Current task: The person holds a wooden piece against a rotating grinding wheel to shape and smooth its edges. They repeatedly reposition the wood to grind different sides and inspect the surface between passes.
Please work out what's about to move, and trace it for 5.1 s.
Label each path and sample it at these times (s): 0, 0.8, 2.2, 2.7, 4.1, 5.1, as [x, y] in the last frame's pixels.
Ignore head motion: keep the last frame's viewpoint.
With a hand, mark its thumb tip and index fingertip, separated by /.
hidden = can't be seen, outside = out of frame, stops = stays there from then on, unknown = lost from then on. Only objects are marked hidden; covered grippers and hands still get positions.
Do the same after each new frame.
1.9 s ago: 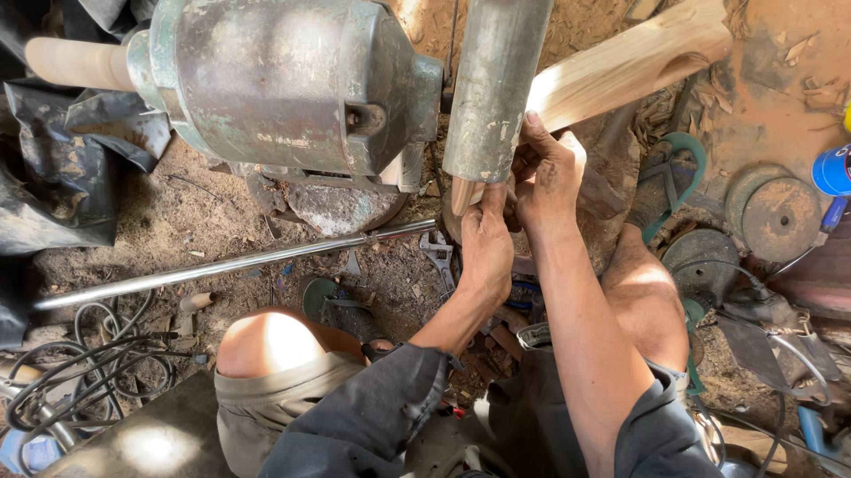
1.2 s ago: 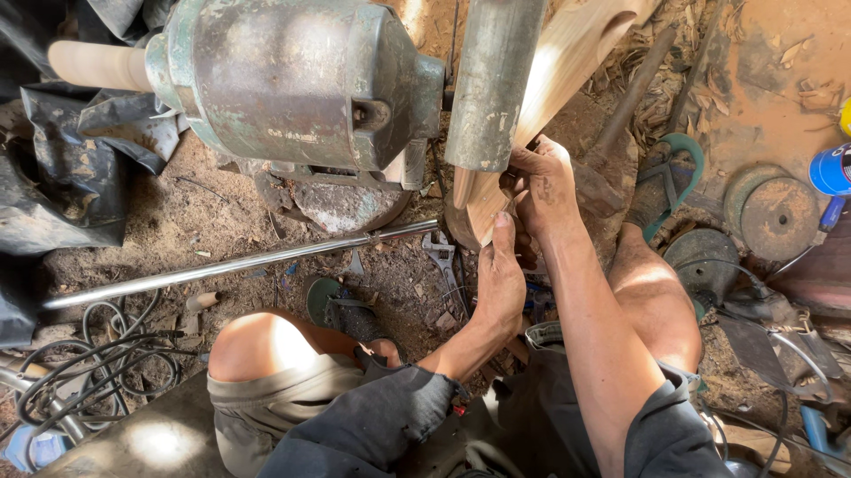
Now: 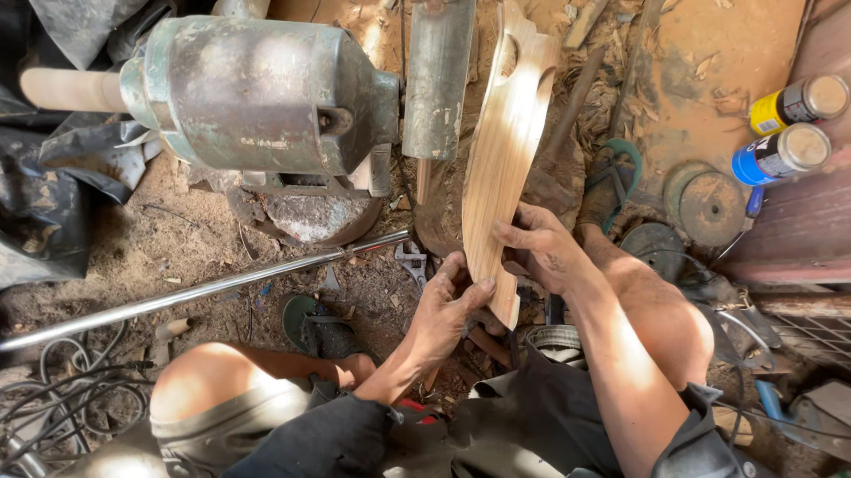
carved light wooden sheath piece: [505, 157] [468, 225] [471, 187] [467, 188] [544, 145] [498, 142]
left hand: [489, 282]/[490, 267] [474, 293]/[482, 298] [476, 225]/[483, 230] [472, 234]/[477, 238] [510, 259]/[503, 248] [483, 180]/[509, 199]
right hand: [500, 223]/[482, 208] [483, 157]/[481, 151] [490, 101]/[485, 92] [484, 109]/[482, 100] [568, 133]/[541, 134] [495, 111]/[506, 81]

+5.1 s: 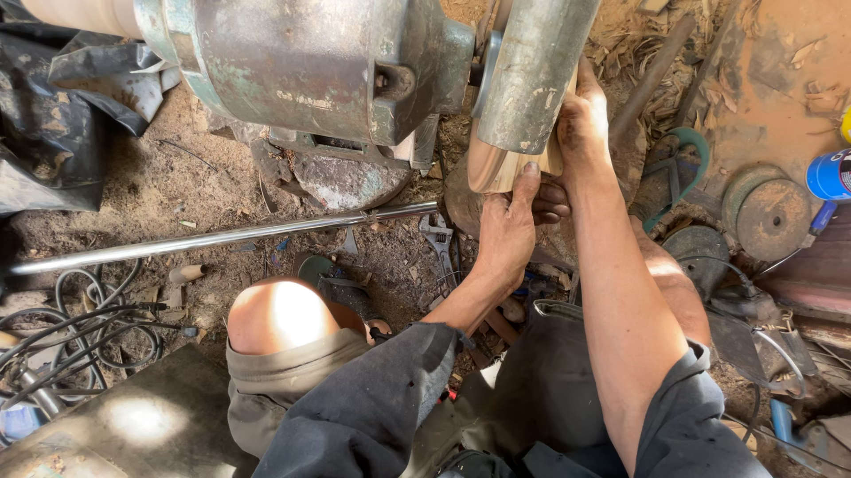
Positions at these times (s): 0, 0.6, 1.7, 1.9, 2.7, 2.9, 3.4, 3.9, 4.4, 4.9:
carved light wooden sheath piece: [548, 119] [546, 132] [624, 128] [528, 232] [484, 219] [482, 221] [494, 213] [500, 213] [497, 215] [506, 213]
dark-handled metal hand tool: hidden hidden hidden [581, 340] [529, 301] [550, 302] [637, 221] [603, 159] [591, 159] [626, 214]
left hand: [530, 167]/[556, 190] [529, 162]/[554, 185] [523, 236]/[514, 217] [570, 294]/[587, 253] [498, 201]/[457, 181] [492, 196]/[485, 209] [502, 197]/[461, 179] [512, 198]/[472, 183] [507, 199]/[468, 183] [514, 211]/[492, 193]
right hand: [547, 81]/[564, 44] [544, 87]/[556, 45] [619, 139]/[646, 87] [593, 269]/[594, 230] [510, 297]/[525, 295] [539, 286]/[539, 288] [617, 209]/[606, 213] [584, 159]/[597, 157] [583, 154]/[595, 150] [620, 192]/[625, 194]

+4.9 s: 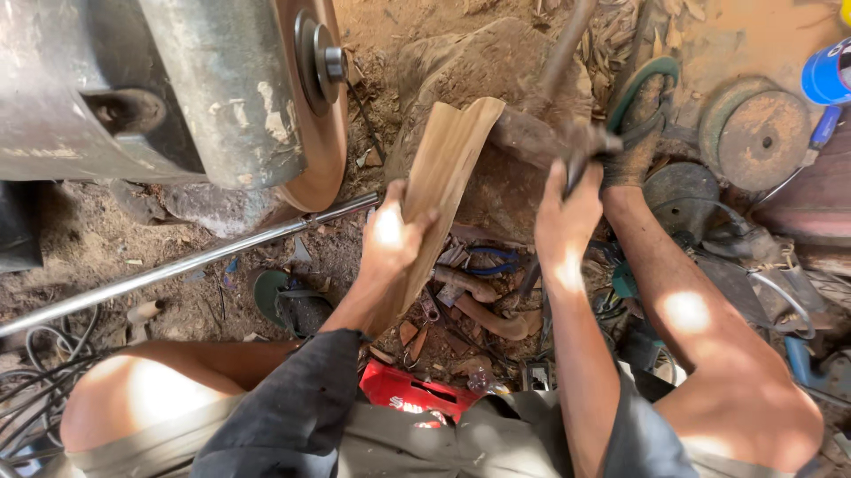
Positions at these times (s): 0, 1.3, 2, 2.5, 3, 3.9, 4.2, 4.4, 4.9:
carved light wooden sheath piece: [432, 210] [467, 279] [422, 325] [426, 280] [431, 280] [538, 328] [503, 257] [478, 182] [425, 62]
dark-handled metal hand tool: [569, 186] [564, 254] hidden hidden hidden [444, 312] stops
left hand: [436, 209]/[416, 190] [462, 283]/[469, 251] [433, 282]/[477, 322] [424, 322]/[449, 292] [416, 317]/[452, 281] [395, 277]/[411, 244] [429, 343]/[425, 294] [496, 416]/[472, 322] [403, 207]/[452, 237]
right hand: [560, 161]/[570, 160] [554, 236]/[566, 228] [469, 257]/[472, 194] [485, 140]/[484, 106] [471, 144]/[477, 117] [499, 312]/[471, 292] [512, 260]/[488, 247] [525, 195]/[459, 213] [409, 70]/[423, 24]

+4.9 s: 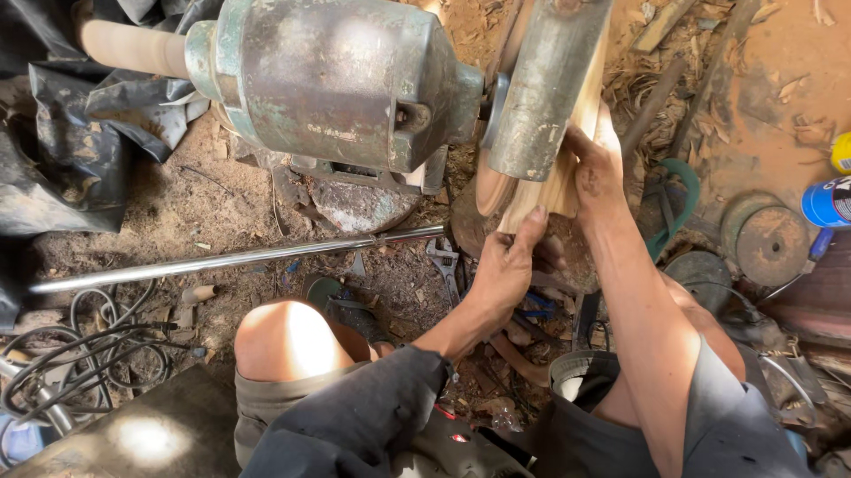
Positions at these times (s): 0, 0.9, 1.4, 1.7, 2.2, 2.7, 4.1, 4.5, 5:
carved light wooden sheath piece: [580, 113] [561, 131] [556, 143] [557, 145] [559, 150] [589, 149] [559, 136] [550, 153] [578, 166]
left hand: [539, 213]/[555, 248] [525, 189]/[543, 210] [523, 189]/[537, 215] [521, 198]/[537, 221] [521, 254]/[527, 260] [528, 262]/[535, 265] [512, 228]/[525, 253] [501, 253]/[514, 279] [528, 298]/[519, 284]
right hand: [565, 116]/[570, 88] [548, 102]/[556, 63] [541, 109]/[549, 75] [541, 115]/[547, 83] [558, 148]/[549, 132] [611, 141]/[577, 138] [536, 127]/[545, 107] [528, 152]/[536, 135] [599, 164]/[574, 152]

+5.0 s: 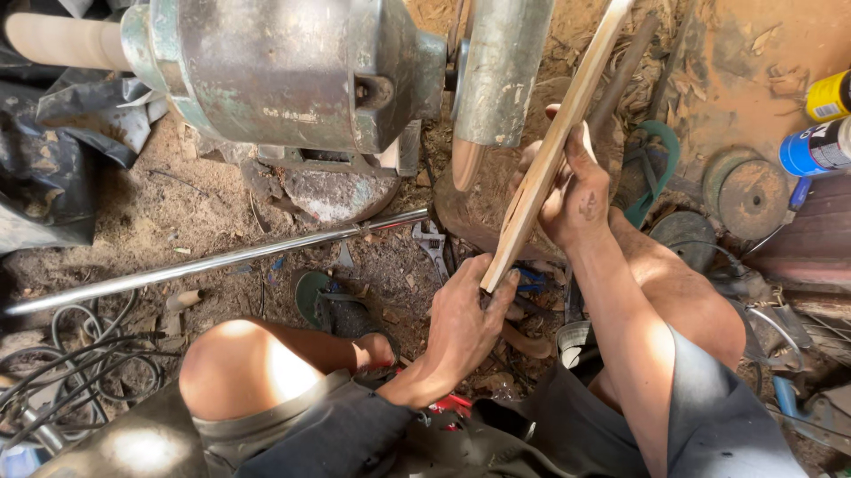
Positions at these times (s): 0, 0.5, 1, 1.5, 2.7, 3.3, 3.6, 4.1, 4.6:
carved light wooden sheath piece: [558, 133] [552, 89] [538, 99] [531, 115] [550, 89] [540, 101] [541, 99] [538, 95] [559, 97]
left hand: [514, 275]/[504, 261] [505, 200]/[519, 227] [493, 200]/[507, 227] [486, 221]/[500, 249] [501, 198]/[514, 227] [493, 195]/[508, 220] [491, 195]/[506, 218] [487, 199]/[503, 224] [514, 227]/[499, 225]
right hand: [581, 129]/[555, 119] [542, 74]/[547, 34] [519, 91]/[525, 44] [510, 115]/[518, 73] [535, 69]/[543, 34] [518, 69]/[525, 35] [514, 65]/[525, 32] [514, 64]/[523, 35] [599, 70]/[552, 82]

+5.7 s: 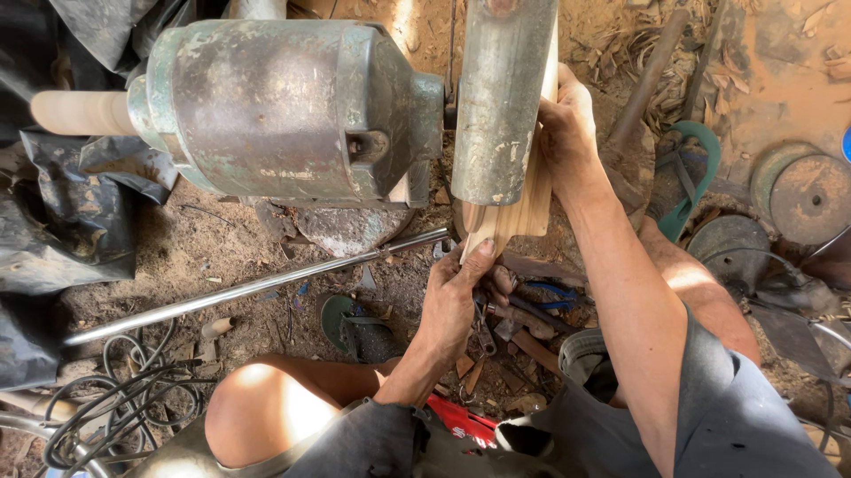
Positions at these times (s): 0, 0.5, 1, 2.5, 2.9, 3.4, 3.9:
carved light wooden sheath piece: [540, 133] [535, 129] [533, 132] [554, 130] [536, 133] [520, 157] [513, 190]
left hand: [484, 243]/[502, 246] [481, 243]/[500, 253] [480, 251]/[498, 265] [501, 277]/[498, 278] [490, 246]/[501, 257] [481, 286]/[495, 293] [491, 334]/[494, 336]
right hand: [520, 86]/[522, 68] [512, 86]/[518, 69] [514, 100]/[518, 84] [540, 128]/[552, 97] [512, 95]/[540, 22] [502, 144]/[521, 85] [496, 189]/[522, 126]

